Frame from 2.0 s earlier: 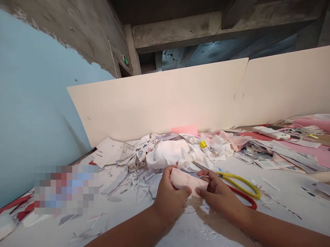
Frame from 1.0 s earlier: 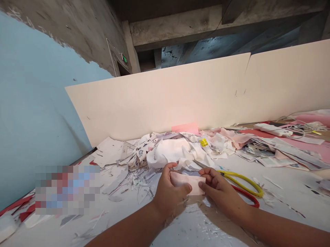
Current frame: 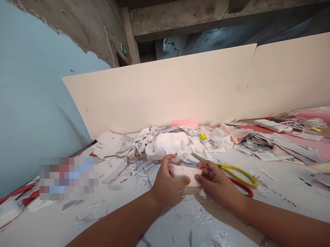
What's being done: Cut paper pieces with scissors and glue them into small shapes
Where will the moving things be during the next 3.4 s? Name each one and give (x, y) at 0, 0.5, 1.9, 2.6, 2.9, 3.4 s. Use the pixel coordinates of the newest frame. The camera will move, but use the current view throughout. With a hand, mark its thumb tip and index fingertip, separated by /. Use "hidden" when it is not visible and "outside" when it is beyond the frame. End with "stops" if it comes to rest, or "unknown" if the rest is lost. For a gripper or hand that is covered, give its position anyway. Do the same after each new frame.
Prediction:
right hand: (195, 174)/(198, 168) (194, 178)/(197, 168) (197, 173)/(199, 165) (196, 172)/(199, 165) (196, 176)/(198, 166) (194, 183)/(196, 168)

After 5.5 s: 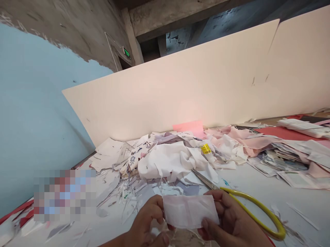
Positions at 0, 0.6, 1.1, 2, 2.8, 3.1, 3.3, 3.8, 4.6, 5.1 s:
small folded pale pink paper piece: (190, 211) (183, 199) (180, 192) (176, 196) (179, 197) (178, 194) (179, 195) (180, 196) (173, 190) (174, 197)
left hand: (168, 239)/(163, 229) (168, 199)/(159, 200) (161, 205)/(159, 198) (162, 201)/(153, 192) (169, 208)/(158, 195) (169, 204)/(158, 190) (168, 205)/(158, 190) (167, 205)/(160, 183) (163, 192)/(156, 179) (164, 198)/(159, 183)
right hand: (202, 213)/(204, 201) (189, 204)/(194, 194) (188, 196)/(194, 187) (183, 198)/(190, 182) (184, 206)/(190, 187) (183, 203)/(189, 186) (183, 203)/(190, 184) (181, 203)/(189, 184) (183, 196)/(189, 184) (185, 196)/(190, 184)

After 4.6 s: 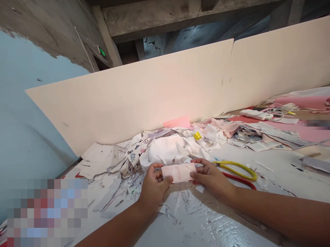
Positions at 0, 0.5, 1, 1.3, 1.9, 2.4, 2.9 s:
small folded pale pink paper piece: (179, 172) (181, 177) (186, 185) stops
left hand: (172, 175)/(162, 167) (174, 179)/(166, 169) (166, 182)/(169, 174) (155, 172)/(160, 159) (154, 176)/(162, 167) (156, 177)/(164, 168) (149, 158)/(153, 149)
right hand: (190, 173)/(192, 164) (191, 171)/(192, 164) (198, 177)/(193, 162) (201, 178)/(191, 164) (198, 145)/(195, 136) (192, 135)/(191, 122) (173, 162)/(162, 161)

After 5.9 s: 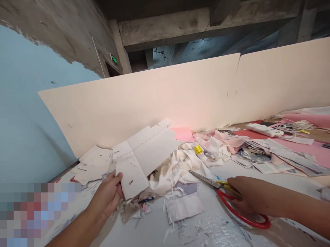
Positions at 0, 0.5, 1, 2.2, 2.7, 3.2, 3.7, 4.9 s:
scissors with red and yellow handles: hidden hidden (215, 176) (205, 165) (205, 166) (205, 166) (204, 166) (210, 157)
flat white cardboard box template: (144, 156) (147, 163) (147, 161) (149, 160) (148, 160) (148, 160) (150, 160) (152, 161)
left hand: (123, 174)/(124, 169) (136, 183)/(136, 180) (140, 185)/(141, 183) (141, 187)/(143, 185) (140, 187)/(141, 185) (140, 185)/(140, 182) (141, 186)/(143, 184) (140, 187)/(142, 185)

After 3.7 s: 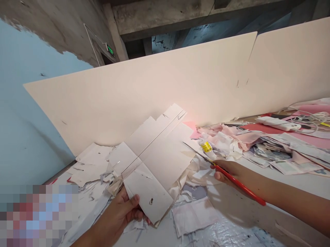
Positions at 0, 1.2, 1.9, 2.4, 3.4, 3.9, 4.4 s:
scissors with red and yellow handles: (217, 167) (224, 157) (226, 160) (222, 160) (222, 161) (222, 162) (222, 163)
flat white cardboard box template: (153, 161) (154, 162) (153, 161) (160, 164) (161, 166) stops
left hand: (143, 192)/(145, 189) (142, 193)/(144, 189) (142, 190)/(142, 187) (143, 198)/(146, 189) stops
right hand: (211, 175)/(221, 178) (224, 165)/(226, 167) (224, 169)/(234, 170) (219, 168)/(226, 172) (217, 169)/(227, 173) (216, 167)/(230, 175) (215, 168)/(231, 177)

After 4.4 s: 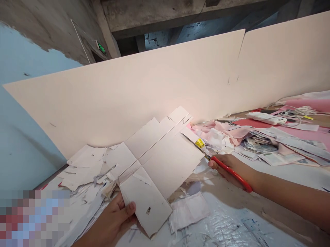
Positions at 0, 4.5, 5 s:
scissors with red and yellow handles: (212, 158) (230, 160) (230, 161)
flat white cardboard box template: (156, 165) hidden (160, 174)
right hand: (206, 163)/(221, 171) (238, 164)/(238, 165) unknown

